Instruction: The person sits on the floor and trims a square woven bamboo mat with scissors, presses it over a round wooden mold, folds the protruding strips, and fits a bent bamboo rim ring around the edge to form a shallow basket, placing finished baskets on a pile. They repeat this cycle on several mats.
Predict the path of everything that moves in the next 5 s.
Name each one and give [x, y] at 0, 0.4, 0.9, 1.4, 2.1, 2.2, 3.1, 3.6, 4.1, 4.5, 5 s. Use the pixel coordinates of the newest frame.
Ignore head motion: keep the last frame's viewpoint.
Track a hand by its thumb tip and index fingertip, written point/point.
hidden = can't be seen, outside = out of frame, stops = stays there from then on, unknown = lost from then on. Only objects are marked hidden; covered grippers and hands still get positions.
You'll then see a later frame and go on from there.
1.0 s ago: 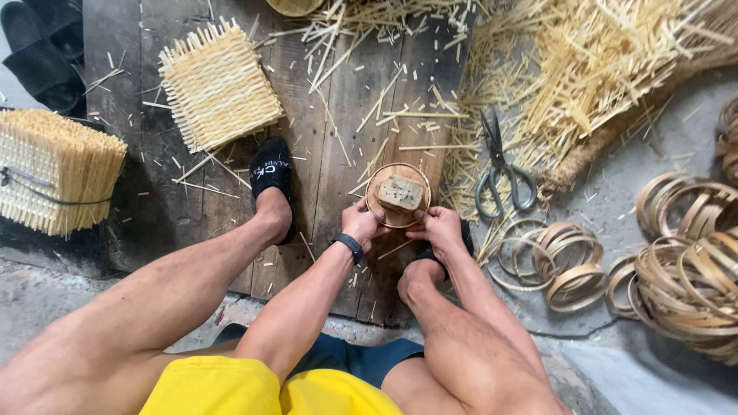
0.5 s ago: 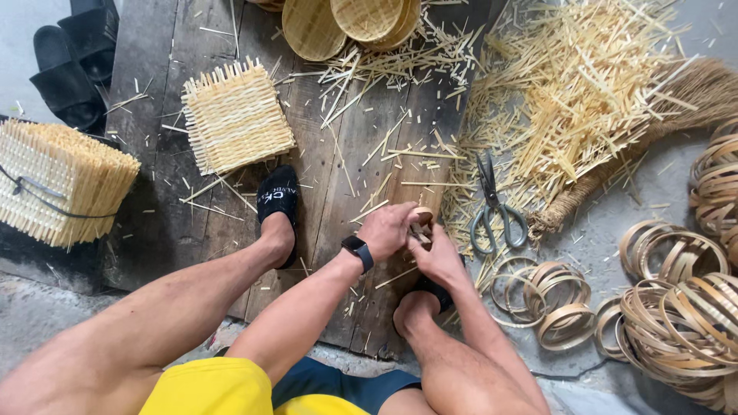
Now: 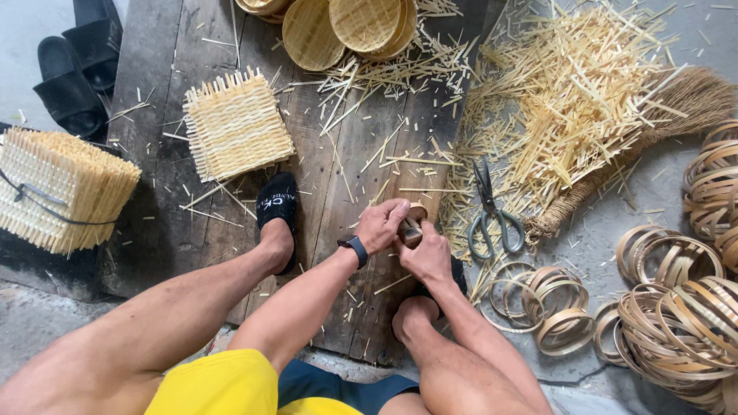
shallow round bamboo basket: [406, 217] [396, 213] outside hidden hidden hidden hidden hidden hidden hidden hidden
round wooden mold: [412, 226] [412, 223] [437, 230] [405, 217] [399, 210] [399, 210] hidden hidden hidden hidden hidden
square woven bamboo mat: [238, 124] [238, 124] [238, 124] [238, 124] [221, 98] [226, 93] [398, 218] [396, 228] stops
thin bamboo rim ring: hidden hidden hidden hidden hidden hidden hidden hidden hidden [589, 341] [488, 260]
small bunch of bamboo rings: [564, 331] [564, 331] [564, 331] [564, 331] [564, 331] [564, 331] [564, 331] [562, 348] [565, 340] [576, 341] [568, 335]
left hand: [408, 205]/[409, 203] [398, 183]/[400, 190] [257, 2]/[308, 37] [396, 198]/[394, 191] [217, 113]/[220, 110] [231, 108]/[234, 105] [366, 217]/[360, 207] [332, 204]/[319, 190] [335, 195]/[327, 182] [350, 202]/[343, 187] [436, 213]/[461, 218]
right hand: [396, 237]/[418, 230] [405, 236]/[418, 226] [439, 238]/[442, 231] [426, 222]/[423, 215] [429, 223]/[424, 218] [436, 220]/[431, 214] [418, 225]/[426, 219] [567, 335]/[577, 344] [532, 329]/[546, 331] [538, 332]/[537, 324] [525, 315]/[514, 288]

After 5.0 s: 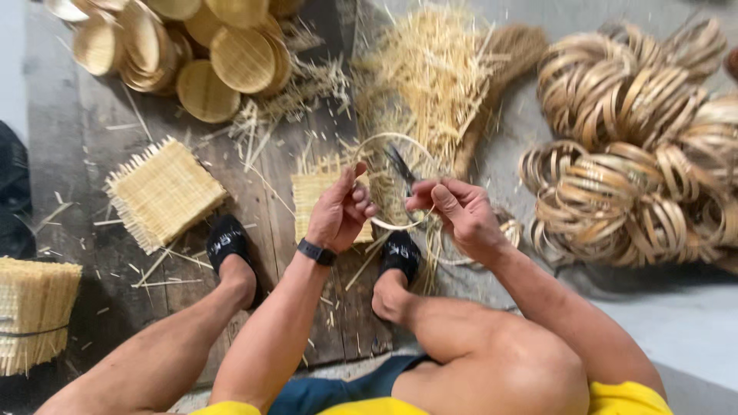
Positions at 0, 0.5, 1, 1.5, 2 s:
thin bamboo rim ring: [394, 181] [370, 243] [356, 217] [334, 192] [329, 187]
left hand: [347, 168]/[368, 166] [330, 140]/[349, 184] [306, 135]/[331, 167] [304, 149]/[302, 170] [295, 167]/[296, 172]
right hand: [427, 198]/[415, 186] [350, 193]/[353, 183] [324, 160]/[329, 155] [362, 142]/[372, 168] [363, 178]/[365, 174]

